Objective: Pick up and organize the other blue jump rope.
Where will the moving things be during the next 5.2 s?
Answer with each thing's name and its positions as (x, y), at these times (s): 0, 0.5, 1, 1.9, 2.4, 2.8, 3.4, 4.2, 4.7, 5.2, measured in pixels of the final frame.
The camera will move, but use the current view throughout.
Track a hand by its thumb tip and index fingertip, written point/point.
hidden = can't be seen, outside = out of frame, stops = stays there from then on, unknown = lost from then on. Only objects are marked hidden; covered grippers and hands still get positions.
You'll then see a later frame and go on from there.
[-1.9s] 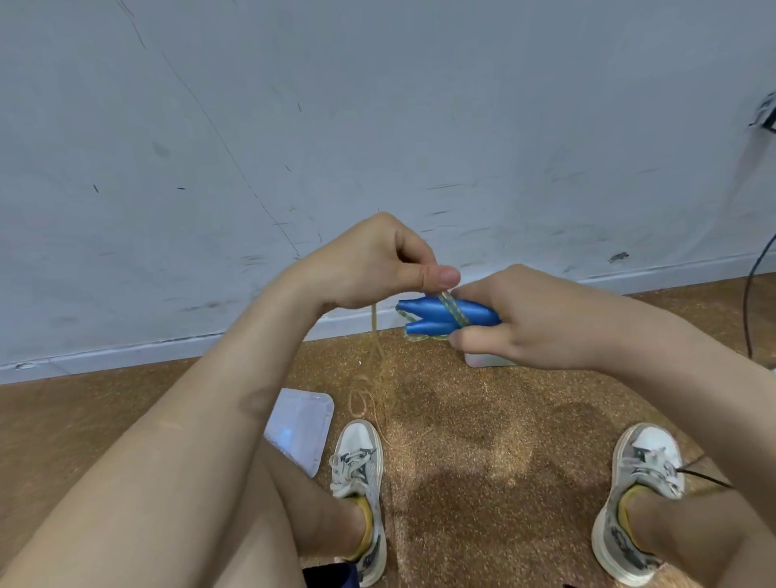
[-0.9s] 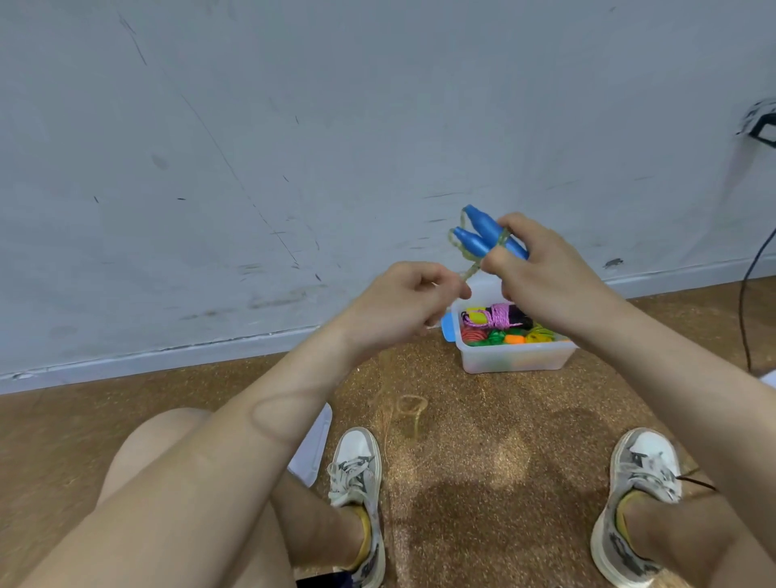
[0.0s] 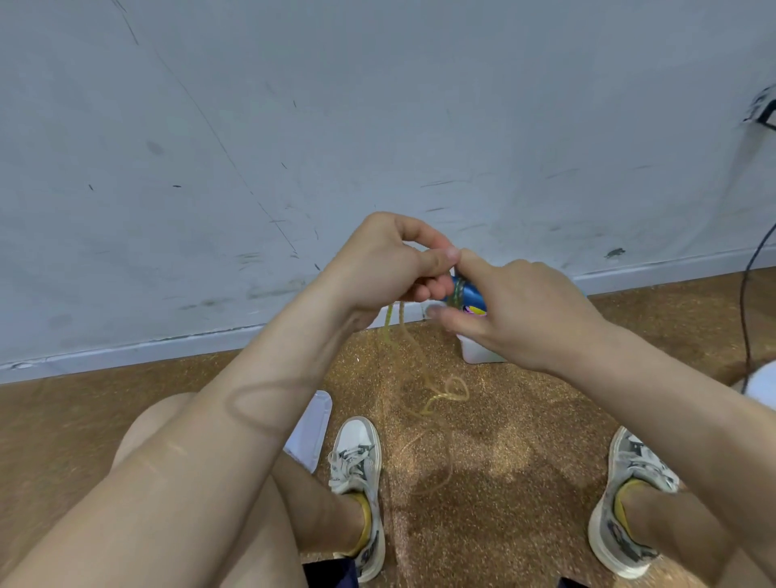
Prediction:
jump rope with blue handles and yellow-orange cord: (463, 295) (452, 309) (457, 295) (493, 261) (486, 292) (476, 312) (511, 296) (576, 202) (540, 221) (526, 249)
left hand: (452, 255)/(452, 258) (449, 281)/(439, 276) (469, 256)/(430, 294) (460, 272)/(451, 274) (473, 291)/(473, 268) (474, 287)/(453, 297) (486, 260)/(484, 293) (454, 342)/(433, 383) (416, 355)/(432, 316) (485, 300)/(489, 292)
right hand: (427, 309)/(449, 272) (431, 332)/(452, 302) (441, 315)/(455, 254) (472, 278)/(490, 257) (458, 314)/(480, 283) (457, 333)/(476, 305) (488, 304)/(508, 300) (577, 177)/(580, 195) (533, 206)/(541, 223) (502, 243)/(508, 255)

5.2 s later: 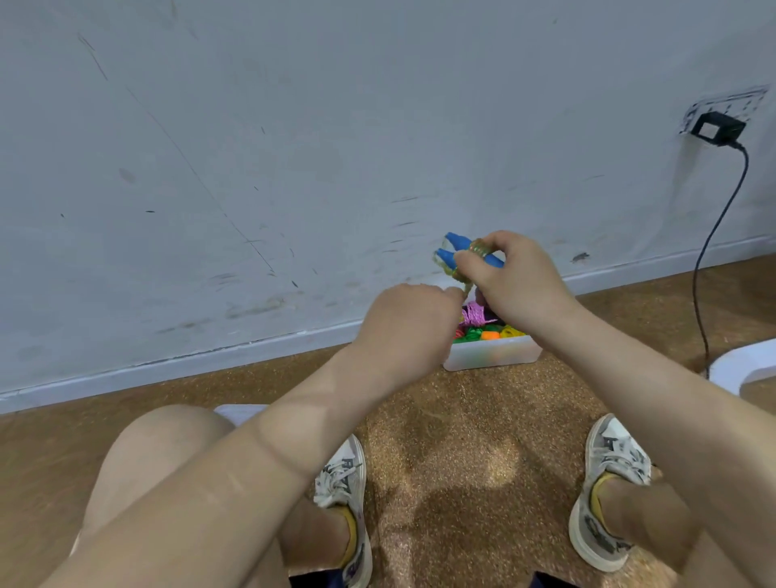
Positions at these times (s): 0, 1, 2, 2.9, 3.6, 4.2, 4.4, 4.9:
jump rope with blue handles and yellow-orange cord: (478, 258) (448, 317) (461, 310) (469, 297) (453, 314) (473, 324) (465, 303) (446, 298)
left hand: (444, 307)/(448, 299) (446, 289)/(447, 284) (458, 311)/(455, 304) (477, 313)/(465, 286) (442, 290)/(444, 294) (465, 296)/(446, 324) (463, 271)/(467, 310) (465, 302)/(449, 298)
right hand: (456, 254)/(463, 264) (436, 266)/(467, 294) (467, 300)/(437, 272) (463, 276)/(460, 271) (448, 296)/(440, 255) (466, 294)/(450, 276) (452, 277)/(444, 251) (436, 279)/(449, 301)

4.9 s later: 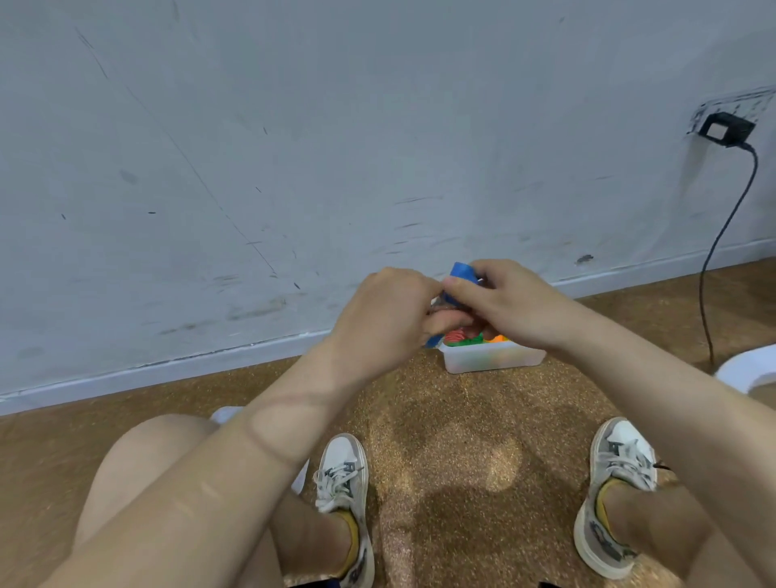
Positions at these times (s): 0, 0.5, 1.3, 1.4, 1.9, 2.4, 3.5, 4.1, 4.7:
jump rope with blue handles and yellow-orange cord: (451, 303) (442, 335) (439, 326) (430, 298) (451, 274) (444, 267) (474, 348) (430, 340) (451, 284)
left hand: (471, 308)/(454, 303) (457, 321)/(433, 306) (438, 280)/(424, 313) (419, 256)/(412, 296) (433, 269)/(438, 286) (429, 242)/(429, 276) (423, 341)/(425, 349) (424, 307)/(429, 309) (436, 277)/(439, 270)
right hand: (441, 284)/(455, 306) (459, 320)/(433, 314) (447, 335)/(422, 290) (441, 307)/(433, 251) (422, 287)/(445, 255) (444, 279)/(423, 251) (444, 326)/(430, 330) (438, 354)/(423, 327) (452, 281)/(446, 279)

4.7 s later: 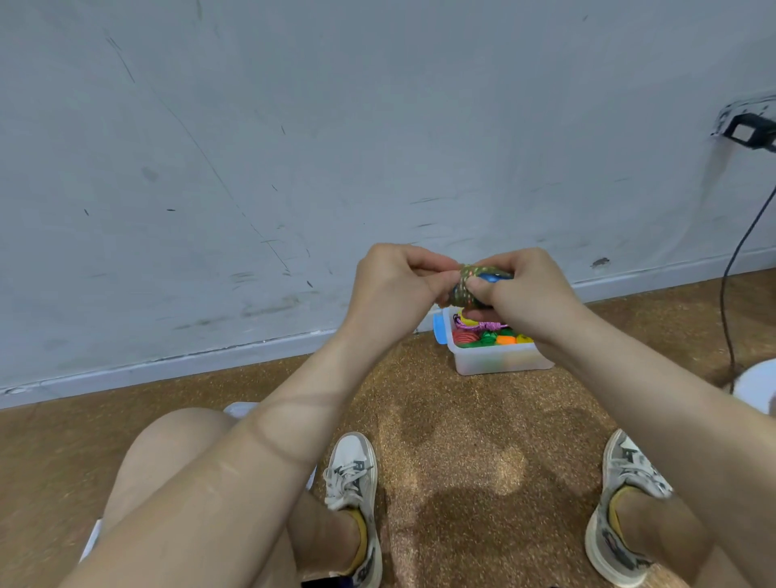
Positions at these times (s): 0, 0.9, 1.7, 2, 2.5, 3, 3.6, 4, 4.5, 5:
jump rope with blue handles and yellow-orange cord: (468, 285) (471, 254) (471, 309) (461, 278) (477, 302) (458, 294) (471, 279) (473, 278) (459, 267) (476, 291)
left hand: (453, 278)/(456, 271) (457, 255)/(461, 264) (463, 297)/(450, 291) (466, 273)/(444, 278) (472, 315)/(456, 299) (475, 287)/(444, 295) (488, 306)/(442, 285) (477, 306)/(447, 262) (467, 290)/(438, 264) (466, 324)/(457, 296)
right hand: (469, 282)/(462, 280) (485, 256)/(469, 257) (467, 302)/(452, 300) (463, 263)/(460, 259) (472, 300)/(456, 280) (454, 262)/(455, 275) (452, 263)/(441, 252) (466, 287)/(447, 258) (447, 272)/(456, 247) (461, 298)/(459, 283)

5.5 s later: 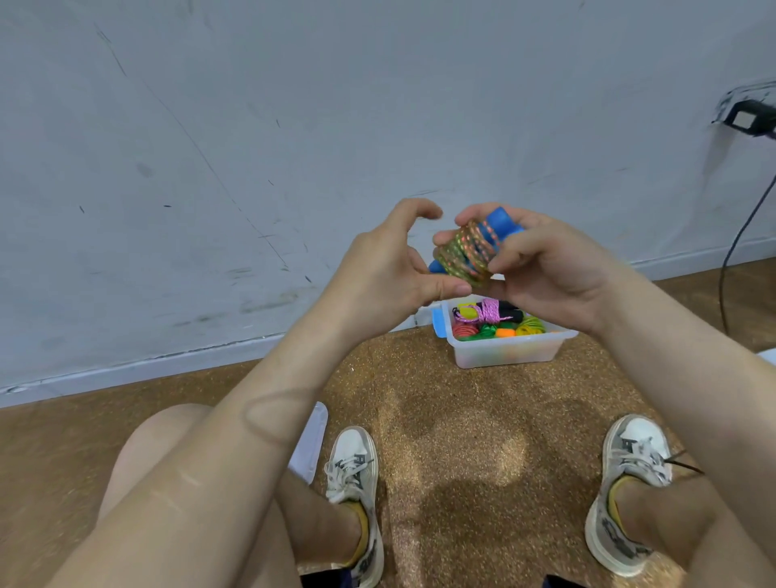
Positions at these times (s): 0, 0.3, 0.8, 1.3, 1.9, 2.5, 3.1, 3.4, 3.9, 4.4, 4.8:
jump rope with blue handles and yellow-orange cord: (472, 249) (466, 256) (486, 274) (483, 272) (483, 291) (504, 258) (474, 265) (465, 253) (486, 242) stops
left hand: (470, 288)/(442, 230) (474, 288)/(435, 254) (478, 275)/(463, 273) (464, 290)/(457, 286) (453, 306)/(470, 288) (444, 287)/(442, 294) (439, 273)/(448, 273) (425, 274)/(445, 268) (429, 248)/(446, 253) (435, 269)/(437, 294) (451, 261)/(431, 272)
right hand: (488, 272)/(460, 223) (452, 224)/(463, 227) (463, 243)/(467, 256) (465, 247)/(492, 255) (463, 264)/(483, 267) (497, 228)/(512, 247) (461, 230)/(453, 254) (464, 224)/(456, 235) (482, 212)/(468, 223) stops

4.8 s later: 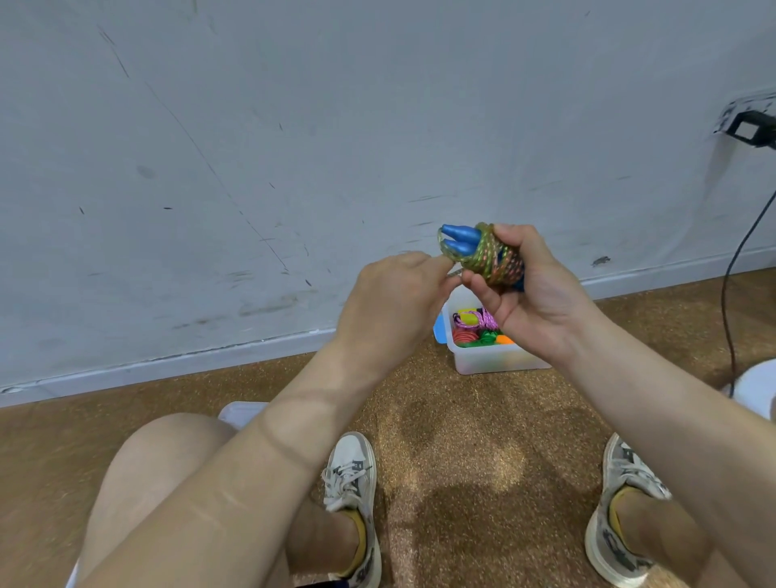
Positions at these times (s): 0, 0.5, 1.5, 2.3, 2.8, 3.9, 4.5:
jump rope with blue handles and yellow-orange cord: (490, 256) (488, 252) (491, 257) (472, 258) (481, 250) (532, 273) (533, 300)
left hand: (455, 270)/(434, 281) (439, 256)/(442, 235) (439, 257)/(444, 238) (430, 259)/(455, 273) (445, 265)/(462, 278) (509, 241)/(507, 249) (505, 310)/(498, 310)
right hand: (484, 226)/(472, 236) (486, 226)/(465, 230) (483, 238)/(474, 239) (453, 262)/(459, 240) (460, 251)/(488, 246) (540, 249)/(520, 258) (534, 317)/(531, 290)

